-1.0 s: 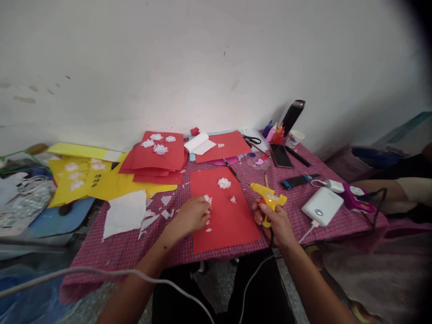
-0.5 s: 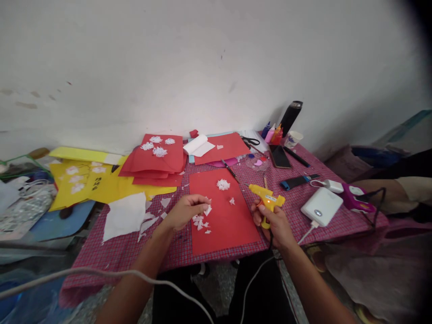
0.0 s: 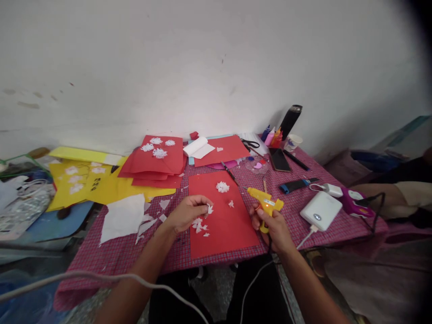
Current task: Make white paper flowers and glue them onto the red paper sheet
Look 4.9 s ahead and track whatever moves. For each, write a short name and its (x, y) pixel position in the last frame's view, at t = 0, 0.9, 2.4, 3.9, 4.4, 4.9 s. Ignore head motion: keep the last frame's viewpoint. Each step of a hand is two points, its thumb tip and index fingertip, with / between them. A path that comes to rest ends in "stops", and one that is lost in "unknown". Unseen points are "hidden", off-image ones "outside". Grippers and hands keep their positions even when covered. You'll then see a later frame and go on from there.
yellow hot glue gun: (266, 202) (247, 194) (247, 194) (251, 187) (244, 189) (244, 190)
small white paper petal: (210, 209) (231, 202) (228, 206) (221, 195) (223, 193) (225, 194)
left hand: (211, 209)/(211, 206) (231, 203)/(228, 202) (231, 210)/(231, 207) (220, 197)/(223, 198) (222, 196)/(226, 201) (226, 196)/(228, 200)
right hand: (258, 210)/(255, 207) (230, 205)/(235, 202) (230, 206)/(236, 203) (248, 192)/(252, 203) (242, 192)/(248, 205) (240, 196)/(253, 208)

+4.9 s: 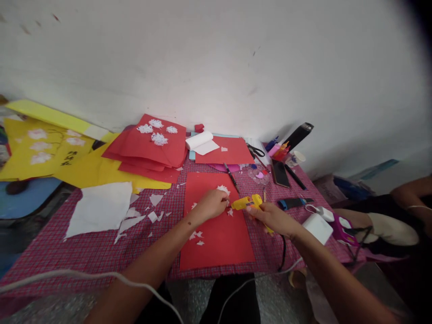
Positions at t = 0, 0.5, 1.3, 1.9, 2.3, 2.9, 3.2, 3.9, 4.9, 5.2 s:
yellow hot glue gun: (250, 202) (250, 203) (252, 205) (261, 210) (261, 210) (262, 211) (260, 210) (260, 211) (269, 226) (267, 226)
left hand: (227, 202)/(228, 207) (226, 203)/(228, 208) (226, 204)/(228, 209) (227, 206)/(227, 212) (226, 206)/(226, 212) (223, 205)/(232, 200) (224, 204)/(230, 207) (230, 206)/(230, 209) (210, 195)/(215, 195) (198, 212)/(202, 215)
right hand: (246, 208)/(256, 222) (246, 211)/(259, 226) (248, 212)/(258, 225) (259, 216)/(267, 233) (258, 217)/(265, 233) (259, 217)/(265, 234) (257, 217)/(263, 233) (258, 217)/(263, 234) (263, 234)/(255, 235) (260, 234)/(253, 236)

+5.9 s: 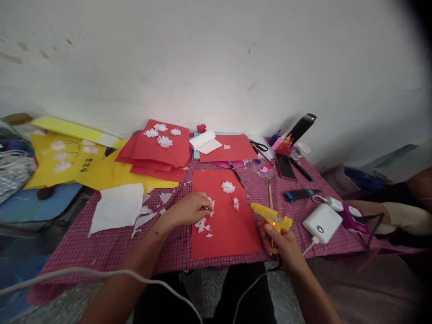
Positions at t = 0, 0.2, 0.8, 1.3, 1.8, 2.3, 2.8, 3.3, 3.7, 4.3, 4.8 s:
yellow hot glue gun: (273, 218) (271, 214) (249, 194) (244, 195) (245, 195) (248, 194) (252, 195) (251, 195) (253, 195) (253, 195) (260, 202)
small white paper petal: (211, 213) (222, 204) (229, 201) stops
left hand: (209, 211)/(211, 215) (218, 201)/(221, 204) (224, 200)/(226, 203) (225, 201)/(226, 203) (228, 200)/(226, 203) (229, 199)/(227, 202) (228, 200)/(228, 204) (232, 202)/(228, 203) (233, 201)/(228, 204) (220, 192)/(224, 192) (204, 211)/(207, 215)
right hand: (265, 225)/(259, 226) (267, 221)/(264, 232) (247, 202)/(263, 212) (244, 203)/(257, 212) (245, 202)/(257, 212) (245, 203)/(261, 212) (250, 204)/(260, 213) (248, 204)/(259, 213) (250, 204)/(260, 213) (251, 205)/(255, 211) (257, 213)/(266, 228)

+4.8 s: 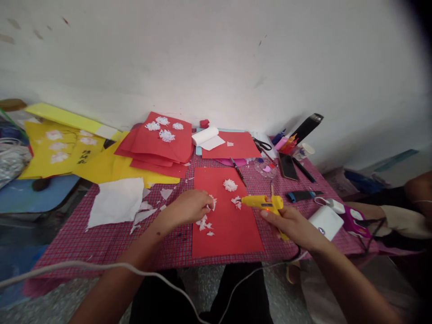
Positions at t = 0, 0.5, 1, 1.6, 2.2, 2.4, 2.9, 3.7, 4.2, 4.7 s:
yellow hot glue gun: (265, 202) (265, 219) (265, 219) (265, 219) (267, 219) (266, 220) (250, 225) (246, 224) stops
small white paper petal: hidden hidden (210, 220) (210, 217) (225, 204) (233, 199) (232, 202) (234, 202) (234, 202) hidden
right hand: (262, 213)/(269, 229) (261, 227)/(259, 240) (261, 226)/(259, 240) (262, 226)/(260, 240) (263, 227)/(261, 240) (261, 227)/(260, 241) (245, 234)/(250, 240) (245, 233)/(246, 234) stops

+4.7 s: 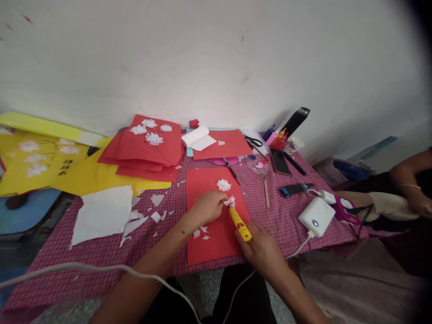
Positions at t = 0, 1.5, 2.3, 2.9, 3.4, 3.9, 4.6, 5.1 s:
yellow hot glue gun: (240, 225) (240, 226) (240, 225) (242, 228) (267, 233) (272, 220) stops
right hand: (241, 233)/(243, 236) (241, 234)/(243, 237) (241, 234)/(242, 235) (242, 237)/(243, 237) (257, 241)/(256, 242) (263, 226)/(258, 227) stops

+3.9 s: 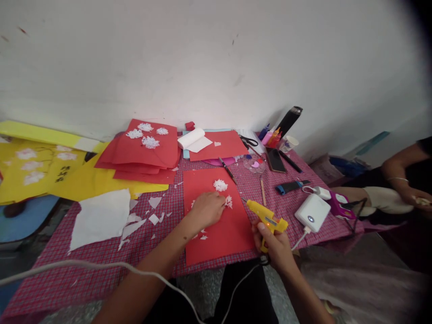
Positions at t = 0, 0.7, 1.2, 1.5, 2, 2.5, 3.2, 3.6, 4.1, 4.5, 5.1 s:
yellow hot glue gun: (267, 218) (267, 218) (266, 217) (266, 218) (266, 220) (246, 227) (242, 222) (243, 221) (243, 220) (242, 221) (263, 218)
small white paper petal: hidden hidden hidden hidden (206, 219) (223, 205) (222, 205) (223, 204) stops
left hand: (224, 206)/(221, 207) (198, 204)/(202, 205) (196, 225)/(198, 226) (199, 229)/(198, 234) (204, 221)/(203, 224) (219, 206)/(218, 209) (218, 207)/(218, 210) (218, 206)/(219, 210) (219, 206)/(221, 209) (219, 207)/(221, 209) (224, 209)/(224, 211)
right hand: (259, 224)/(254, 225) (259, 224)/(254, 226) (258, 225)/(253, 227) (258, 226)/(253, 228) (258, 226)/(253, 229) (244, 236)/(245, 239) (238, 229)/(241, 233) (240, 228)/(242, 233) (241, 228)/(243, 233) (245, 230)/(248, 232) (256, 225)/(258, 240)

